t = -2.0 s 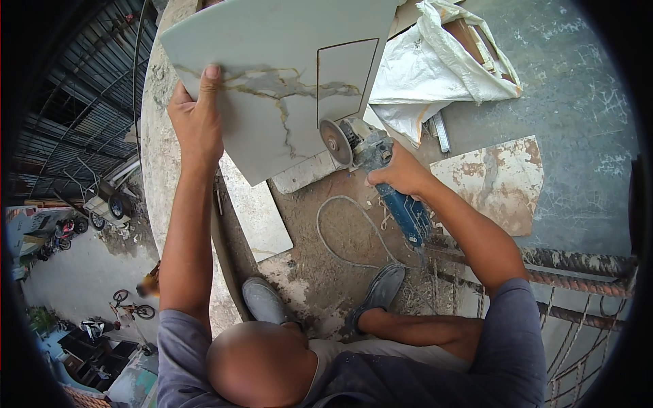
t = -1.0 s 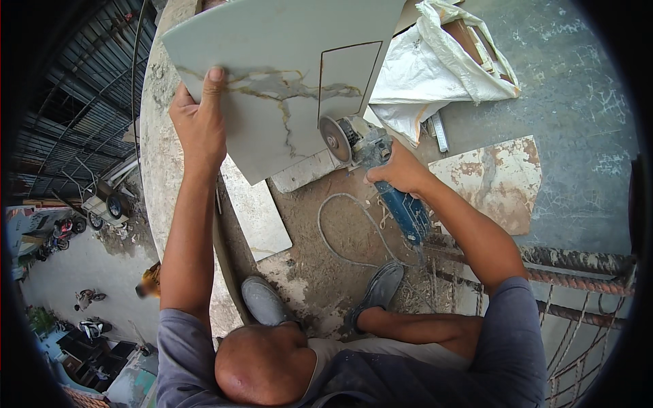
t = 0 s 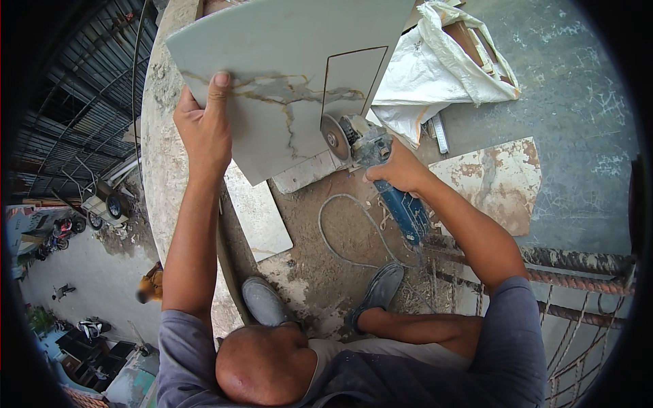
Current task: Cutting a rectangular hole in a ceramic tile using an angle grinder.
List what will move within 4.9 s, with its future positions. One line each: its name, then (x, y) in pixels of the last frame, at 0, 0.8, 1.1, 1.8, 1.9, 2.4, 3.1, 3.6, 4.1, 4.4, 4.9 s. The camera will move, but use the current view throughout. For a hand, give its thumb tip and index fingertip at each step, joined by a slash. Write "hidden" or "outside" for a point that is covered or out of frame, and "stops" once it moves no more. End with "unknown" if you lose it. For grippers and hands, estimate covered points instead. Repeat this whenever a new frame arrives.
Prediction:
white marble-pattern tile with brown back and rectangular cut: (288, 86) (289, 86) (289, 86) (288, 79) (286, 75) (272, 65) (281, 165) (294, 170) (303, 169) (309, 166) (309, 166)
blue corded angle grinder: (384, 172) (383, 169) (383, 168) (399, 172) (399, 165) (394, 151) (432, 178) (423, 185) (434, 193) (418, 200) (435, 207)
left hand: (223, 70)/(224, 72) (225, 73)/(227, 76) (225, 72)/(227, 75) (222, 74)/(220, 73) (220, 72)/(218, 70) (202, 54)/(209, 51) (220, 130)/(225, 134) (234, 133)/(232, 142) (264, 161)/(246, 159) (353, 210)/(349, 180) (367, 243)/(371, 215)
right hand: (367, 176)/(377, 144) (367, 172)/(377, 139) (367, 171)/(376, 138) (383, 179)/(393, 135) (383, 172)/(397, 126) (378, 158)/(395, 110) (421, 178)/(426, 157) (412, 182)/(417, 172) (429, 178)/(424, 186) (419, 187)/(413, 189) (437, 196)/(431, 196)

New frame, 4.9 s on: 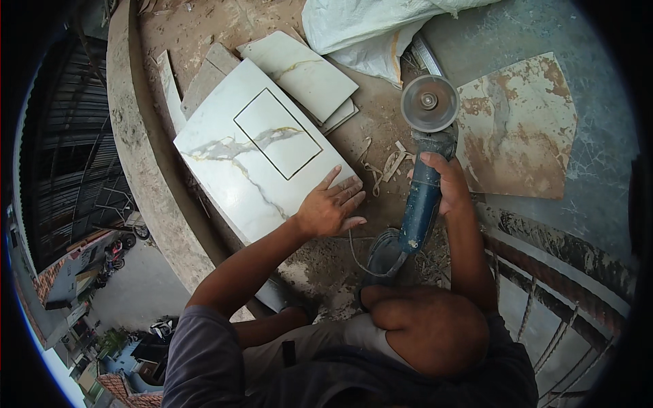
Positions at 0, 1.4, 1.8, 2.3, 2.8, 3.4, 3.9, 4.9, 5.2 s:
white marble-pattern tile with brown back and rectangular cut: (257, 156) (167, 112) (160, 114) (158, 116) (161, 114) (161, 115) (157, 118) stops
blue corded angle grinder: (426, 168) (368, 117) (367, 113) (363, 112) (364, 110) (363, 109) (361, 107) stops
left hand: (355, 219)/(357, 184) (109, 125)/(121, 133) (104, 130)/(118, 135) (103, 135)/(117, 136) (107, 137)/(119, 140) (108, 139)/(119, 141) (107, 141)/(118, 142) stops
right hand: (426, 155)/(422, 152) (343, 127)/(353, 87) (343, 122)/(352, 81) (340, 121)/(352, 77) (339, 119)/(349, 75) (338, 117)/(348, 76) (335, 116)/(347, 75) stops

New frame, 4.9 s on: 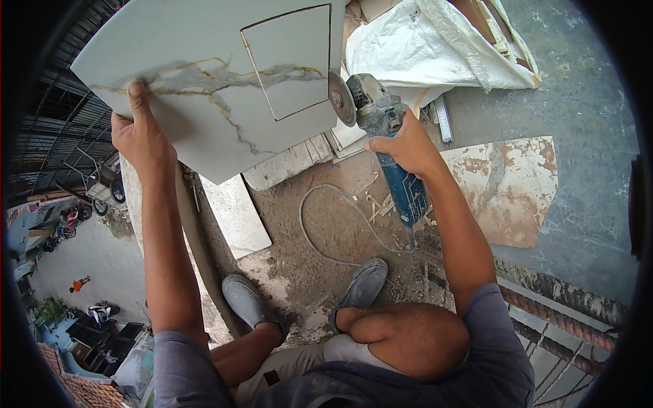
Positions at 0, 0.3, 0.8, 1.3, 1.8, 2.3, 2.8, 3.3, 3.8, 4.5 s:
white marble-pattern tile with brown back and rectangular cut: (219, 79) (220, 80) (221, 81) (222, 81) (222, 81) (218, 73) (230, 86) (252, 126) (244, 133) (258, 133)
blue corded angle grinder: (392, 143) (390, 141) (389, 139) (389, 137) (388, 140) (407, 150) (445, 187) (432, 188) (396, 183) (399, 173)
left hand: (136, 84)/(142, 96) (136, 83)/(143, 94) (136, 87)/(144, 101) (136, 85)/(145, 99) (137, 87)/(144, 104) (140, 69)/(147, 82) (158, 67)/(160, 80) (193, 102)/(189, 122) (184, 120)/(175, 132) (391, 217)/(370, 203)
right hand: (368, 145)/(386, 109) (369, 142)/(385, 109) (367, 141)/(383, 108) (366, 139)/(383, 105) (366, 141)/(383, 108) (391, 150)/(400, 117) (425, 170)/(428, 157) (431, 167)/(418, 173) (414, 172)/(385, 176) (375, 174)/(380, 174)

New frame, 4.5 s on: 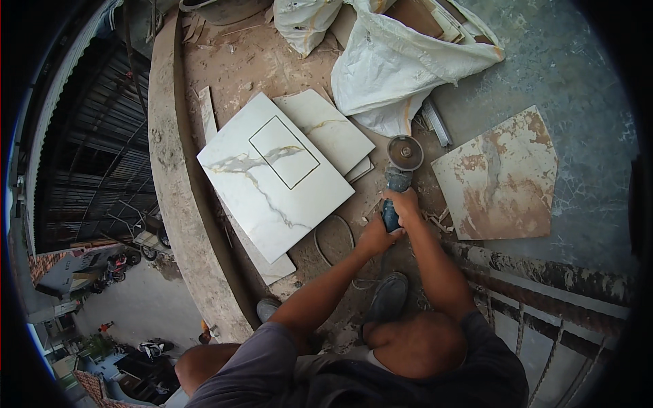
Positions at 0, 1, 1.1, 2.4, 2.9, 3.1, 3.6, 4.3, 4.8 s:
white marble-pattern tile with brown back and rectangular cut: (273, 174) (275, 176) (275, 179) (256, 222) (207, 203) (157, 145) (256, 186) (257, 192) (237, 204)
blue corded angle grinder: (396, 188) (407, 181) (407, 181) (402, 176) stops
left hand: (403, 230)/(385, 220) (260, 221)/(263, 214) (259, 223)/(262, 215) (242, 261)/(246, 254) (157, 215)/(181, 210) (91, 194)/(128, 203) (222, 219)/(230, 206) (255, 269)/(257, 244) (158, 273)/(200, 245)
right hand: (383, 192)/(391, 190) (397, 187)/(421, 185) (397, 188)/(421, 187) (283, 213)/(293, 177) (263, 189)/(258, 173) (184, 102)/(205, 58) (246, 103)/(250, 71) (325, 177)/(347, 177) (305, 158)/(334, 149)

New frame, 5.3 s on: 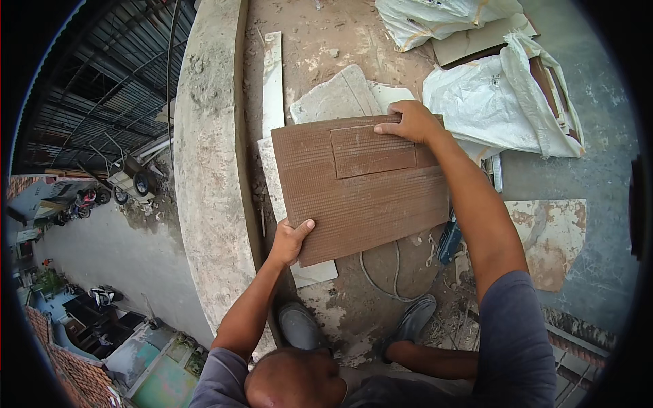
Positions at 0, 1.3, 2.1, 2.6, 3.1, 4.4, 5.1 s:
blue corded angle grinder: (451, 235) (460, 221) (400, 236) (399, 232) (391, 218) (391, 203) (392, 202)
left hand: (313, 222)/(314, 214) (368, 270)/(356, 260) (380, 309)/(406, 269) (398, 292)/(404, 247) (401, 264)/(401, 233) (417, 236)/(409, 215) (418, 230)/(410, 210)
right hand: (377, 133)/(394, 123) (449, 224)/(456, 227) (444, 232)/(408, 216) (419, 227)/(413, 210) (370, 203)/(411, 172) (368, 196)/(385, 159) (367, 195)/(393, 154)

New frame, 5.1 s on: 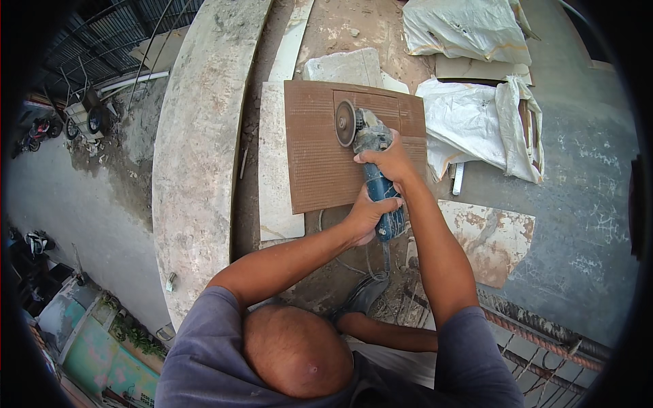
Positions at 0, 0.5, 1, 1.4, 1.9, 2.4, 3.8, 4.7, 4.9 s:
blue corded angle grinder: (377, 171) (376, 169) (378, 167) (377, 166) (378, 165) (381, 166) (379, 163) (426, 222) (418, 216)
left hand: (399, 199)/(392, 183) (398, 197)/(390, 181) (401, 194)/(395, 182) (401, 191)/(395, 179) (402, 188)/(396, 178) (404, 191)/(399, 179) (404, 189)/(398, 177) (403, 242)/(385, 232) (412, 252)/(399, 240)
right hand: (356, 159)/(382, 133) (355, 155)/(381, 130) (356, 152)/(387, 129) (355, 151)/(384, 128) (355, 149)/(384, 128) (359, 149)/(388, 127) (357, 146)/(388, 125) (453, 217)/(424, 207) (432, 203)/(424, 198)

